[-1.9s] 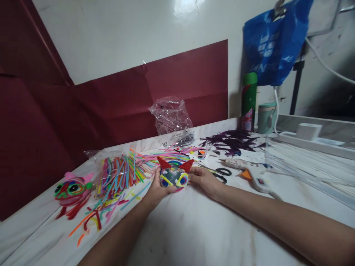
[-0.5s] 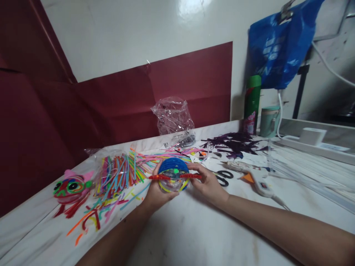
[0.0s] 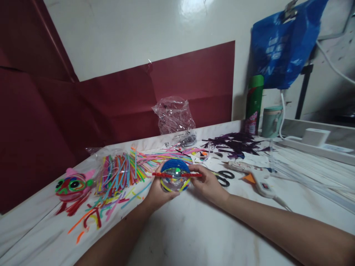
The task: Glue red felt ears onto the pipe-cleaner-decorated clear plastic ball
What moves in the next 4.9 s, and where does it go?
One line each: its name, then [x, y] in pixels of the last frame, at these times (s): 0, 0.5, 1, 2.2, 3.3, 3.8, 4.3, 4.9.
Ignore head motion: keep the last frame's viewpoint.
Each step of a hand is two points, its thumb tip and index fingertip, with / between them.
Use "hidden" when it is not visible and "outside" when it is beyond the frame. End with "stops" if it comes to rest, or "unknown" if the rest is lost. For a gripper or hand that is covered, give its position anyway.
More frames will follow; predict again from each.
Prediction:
red triangular ear: [192, 175] [193, 178] [193, 178] [192, 174] [184, 163] [185, 163] [185, 162] [188, 165]
right hand: [191, 179]/[188, 171] [193, 181]/[188, 172] [192, 180]/[188, 171] [190, 181]/[186, 170] [188, 176]/[189, 176] [187, 177]/[188, 177] stops

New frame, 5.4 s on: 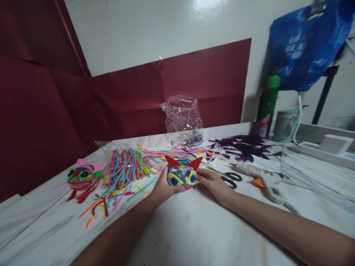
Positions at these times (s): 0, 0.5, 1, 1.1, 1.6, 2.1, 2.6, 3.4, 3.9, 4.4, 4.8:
red triangular ear: [195, 163] [194, 165] [197, 169] [197, 170] [184, 161] [189, 163] [196, 172] [198, 176] stops
left hand: [185, 187]/[175, 166] [183, 186]/[174, 166] [184, 188]/[175, 166] [182, 187]/[173, 164] [172, 179]/[177, 164] [176, 178]/[173, 162] [185, 186]/[172, 163] [186, 189]/[175, 164] [187, 189]/[175, 163] [187, 187]/[176, 164] [186, 185]/[175, 164]
right hand: [193, 177]/[191, 176] [193, 180]/[193, 173] [199, 173]/[196, 166] [201, 171]/[198, 164] [196, 177]/[193, 170] [196, 174]/[195, 166] [199, 169]/[195, 169] [199, 175]/[198, 178] [199, 175]/[199, 179] [200, 174]/[200, 177] [200, 173]/[200, 176]

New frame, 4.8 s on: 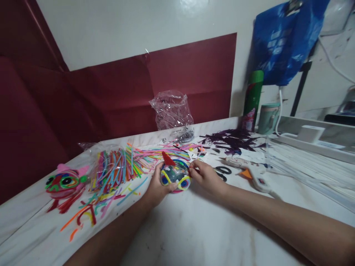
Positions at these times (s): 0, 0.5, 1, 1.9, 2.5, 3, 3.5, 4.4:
pipe-cleaner-decorated clear plastic ball: [175, 177] [174, 175] [164, 168] stops
red triangular ear: [190, 171] [191, 170] [192, 168] [172, 171] [171, 179] [173, 181] [175, 181] [174, 185]
left hand: [178, 184]/[166, 163] [175, 181]/[164, 163] [158, 165]/[152, 162] [170, 177]/[168, 183] [171, 180]/[168, 186] [176, 187]/[171, 189] [177, 188]/[173, 194] [177, 194]/[174, 195]
right hand: [191, 170]/[191, 173] [192, 165]/[194, 169] [188, 162]/[193, 166] [183, 167]/[179, 169] [180, 188]/[178, 182] [184, 189]/[178, 188] [178, 190]/[180, 197] [178, 189]/[182, 198]

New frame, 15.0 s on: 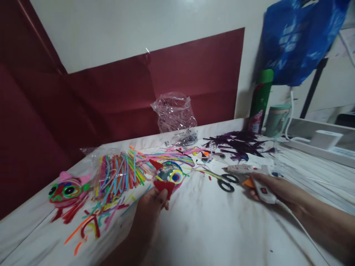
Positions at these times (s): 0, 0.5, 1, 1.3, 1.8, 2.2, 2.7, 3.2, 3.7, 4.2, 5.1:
red triangular ear: [165, 188] [166, 171] [175, 175] [177, 155] [176, 164] [176, 165] [175, 169] [175, 171] [175, 172] [175, 174] [175, 169]
white hot glue gun with orange trigger: [256, 178] [256, 182] [247, 178] stops
left hand: [168, 188]/[164, 199] [169, 174]/[162, 181] [166, 180]/[163, 180] [159, 174]/[154, 170] [173, 190]/[159, 171] [174, 193]/[157, 173] [171, 190]/[158, 172] [173, 191]/[159, 172] [174, 192]/[158, 172] [174, 194]/[156, 174] [172, 187]/[160, 171]
right hand: [251, 175]/[246, 185] [242, 176]/[241, 182] [181, 175]/[183, 177] [178, 157]/[182, 160] [178, 164]/[180, 166] [178, 166]/[180, 168] [177, 168]/[178, 171] [177, 171]/[177, 172] [178, 172]/[176, 173] [178, 174]/[175, 175] [179, 170]/[178, 172]

